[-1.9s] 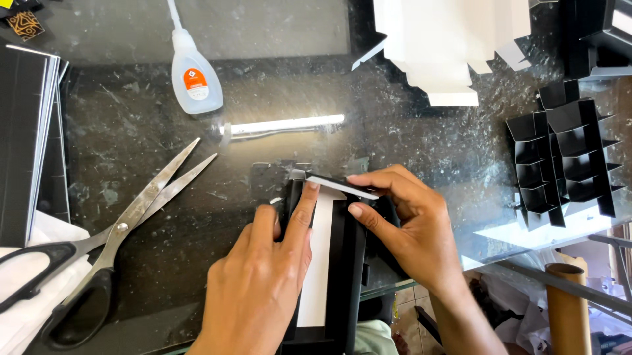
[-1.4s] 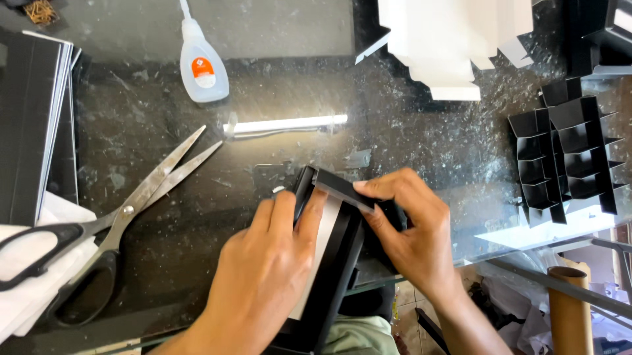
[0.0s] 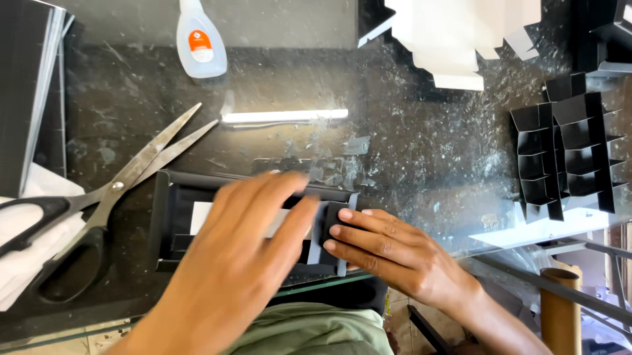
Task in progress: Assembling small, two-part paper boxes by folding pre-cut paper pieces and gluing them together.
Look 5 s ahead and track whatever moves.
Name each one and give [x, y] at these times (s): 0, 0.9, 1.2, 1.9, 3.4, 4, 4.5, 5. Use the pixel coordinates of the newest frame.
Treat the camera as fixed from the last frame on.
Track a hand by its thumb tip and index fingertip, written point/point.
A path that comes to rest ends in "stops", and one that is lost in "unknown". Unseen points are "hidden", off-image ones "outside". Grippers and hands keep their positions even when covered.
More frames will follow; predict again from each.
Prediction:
black paper box tray: [255, 223] [247, 229] [251, 228] [251, 229] [329, 215] [332, 213] [340, 209] [342, 208]
left hand: [289, 226]/[309, 206] [305, 272]/[295, 270] [267, 299]/[247, 245] [301, 300]/[275, 246] [311, 328]/[320, 302] [307, 285]/[314, 262] [308, 284]/[316, 248] [314, 288]/[311, 276]
right hand: [362, 262]/[332, 243] [329, 260]/[323, 263] [329, 262]/[313, 262] [346, 265]/[308, 240] outside/[340, 317] [363, 251]/[366, 190] [324, 305]/[324, 246] [320, 300]/[339, 252]

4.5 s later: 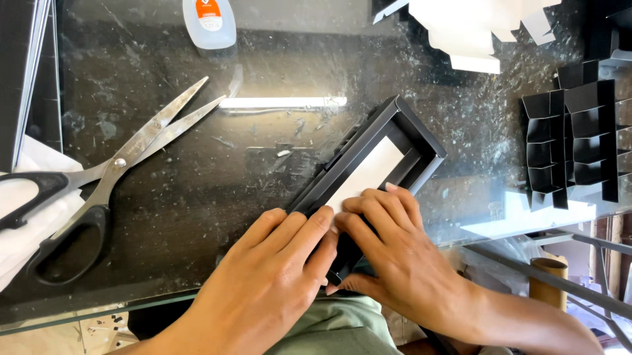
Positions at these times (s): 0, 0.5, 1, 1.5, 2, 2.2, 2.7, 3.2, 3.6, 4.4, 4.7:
black paper box tray: [355, 187] [357, 187] [359, 186] [358, 185] [363, 185] [373, 188] outside outside stops
flat white die-cut box blank: [474, 20] [474, 20] [474, 20] [474, 20] [474, 20] [474, 20] [474, 20] [474, 20] outside [348, 199] [321, 231]
left hand: [322, 262]/[331, 226] [328, 267]/[326, 255] [319, 256]/[327, 259] [335, 278]/[331, 252] [340, 279]/[331, 249] [330, 306]/[327, 247] [283, 254]/[269, 210] [311, 249]/[304, 213] [296, 247]/[301, 224] [236, 256]/[222, 198] [270, 215]/[256, 149]
right hand: [336, 285]/[338, 225] [332, 280]/[352, 232] [331, 270]/[351, 258] [344, 269]/[341, 247] [388, 231]/[372, 209] [406, 233]/[379, 216] outside outside outside outside/[293, 296] [322, 287]/[303, 246]

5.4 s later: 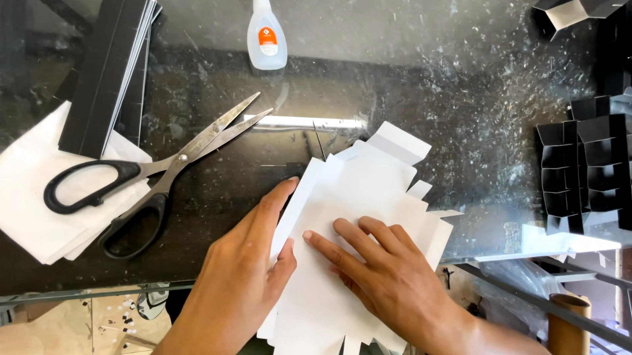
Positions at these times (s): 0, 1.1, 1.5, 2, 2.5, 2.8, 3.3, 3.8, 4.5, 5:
flat white die-cut box blank: [351, 237] [378, 191] [385, 188] stops
small white paper tab with black loop: hidden hidden [230, 54] [307, 183] [310, 172] [333, 175] [378, 161] [370, 221] outside outside
bunch of black, white and gold paper tabs: hidden outside [187, 74] [285, 224] [258, 216] [247, 219] [207, 157] hidden hidden hidden
left hand: [292, 245]/[291, 185] outside [177, 39]/[178, 53] [290, 212]/[290, 166] [265, 176]/[273, 174] [274, 180]/[283, 162] [226, 102]/[235, 116] unknown
right hand: [336, 265]/[312, 233] [382, 202]/[354, 172] [368, 221]/[355, 170] [300, 197]/[303, 184] [327, 180]/[331, 194] [338, 176]/[343, 188] [389, 168]/[389, 186] [377, 232]/[378, 213] outside outside

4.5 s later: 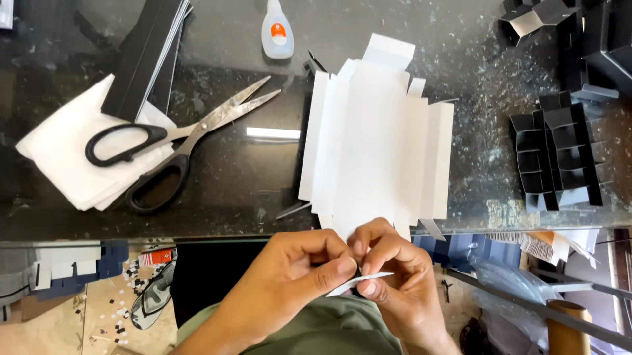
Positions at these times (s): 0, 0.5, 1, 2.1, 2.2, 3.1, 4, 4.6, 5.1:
large black-handled scissors: [202, 126] [202, 126] [206, 133] [292, 316] [293, 317] [284, 317] [277, 318] [243, 304] [194, 142]
small white paper tab with black loop: [355, 282] [349, 338] [361, 272] [363, 268] [363, 269] [361, 273] [339, 284] [339, 287] [374, 177]
left hand: [354, 266]/[354, 281] [345, 320]/[346, 322] [170, 187]/[170, 143] [279, 340]/[278, 307] [281, 341]/[278, 306] outside/[264, 307] [242, 335]/[261, 313] [240, 335]/[245, 300] [152, 184]/[162, 130]
right hand: [364, 285]/[367, 277] [356, 336]/[367, 328] [364, 271]/[370, 270] [365, 271]/[371, 273] [365, 272]/[370, 275] [359, 275]/[369, 281] [339, 289]/[353, 286] [343, 287]/[347, 282] [386, 176]/[372, 163]

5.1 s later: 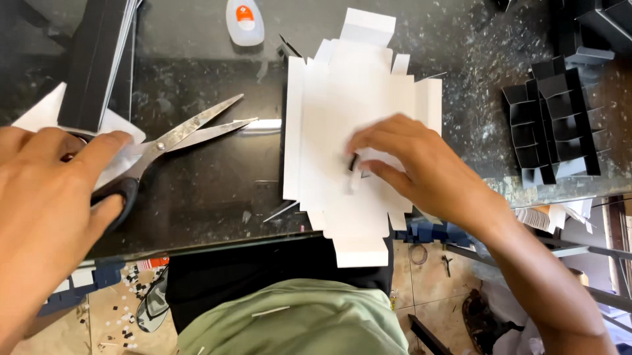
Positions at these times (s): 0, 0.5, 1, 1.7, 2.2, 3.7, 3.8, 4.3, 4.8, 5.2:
flat white die-cut box blank: [357, 136] [360, 130] [357, 141] [356, 139] [358, 145] [368, 158] [369, 157] [366, 152] [360, 150] [357, 150]
small white paper tab with black loop: [354, 170] [338, 144] [327, 145] [326, 145] [326, 141] [327, 147] [330, 145] [328, 140] [324, 140] [319, 142]
left hand: [117, 197]/[121, 138] [306, 140]/[292, 98] [303, 149]/[295, 114] [304, 144]/[296, 110] [304, 143]/[294, 110] [307, 151]/[312, 144] [311, 151]/[307, 151] [305, 139]/[309, 151] [299, 141]/[292, 151] [302, 138]/[296, 149]
right hand: [366, 168]/[350, 155] [349, 178]/[335, 143] [339, 184]/[324, 144] [347, 186]/[322, 147] [342, 172]/[324, 141] [337, 141]/[327, 142] [334, 141]/[326, 139] [330, 144]/[324, 136] [323, 157]/[321, 126] [320, 156]/[316, 134]

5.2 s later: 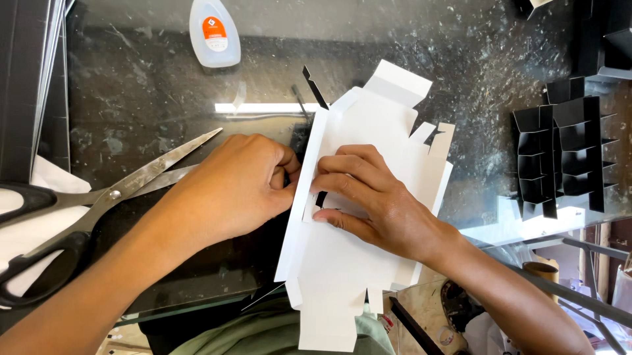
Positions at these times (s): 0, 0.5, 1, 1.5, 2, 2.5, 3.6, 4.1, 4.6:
flat white die-cut box blank: [359, 205] [353, 210] [359, 216] [363, 223] [360, 217] [364, 217] [362, 214] [359, 210] [361, 207]
glue bottle with orange label: [214, 33] [214, 33] [214, 33] [199, 33] [194, 277] [213, 300] [239, 285] [176, 297] [133, 228]
small white paper tab with black loop: [317, 197] [307, 197] [310, 206] [314, 209] [315, 210] [318, 215] [319, 211] [320, 205] [319, 200]
left hand: [297, 189]/[289, 202] [279, 158]/[297, 142] [137, 151]/[135, 125] [209, 23]/[177, 10] [195, 293]/[212, 249] [230, 299]/[220, 279] [259, 282]/[233, 262] [195, 295]/[178, 275] [156, 225]/[149, 203]
right hand: [318, 218]/[313, 190] [314, 211]/[309, 193] [303, 217]/[307, 207] [327, 217]/[312, 204] [311, 234]/[311, 204] [320, 227]/[312, 206] [324, 223]/[313, 204] [308, 218]/[316, 203] [306, 218]/[316, 176]

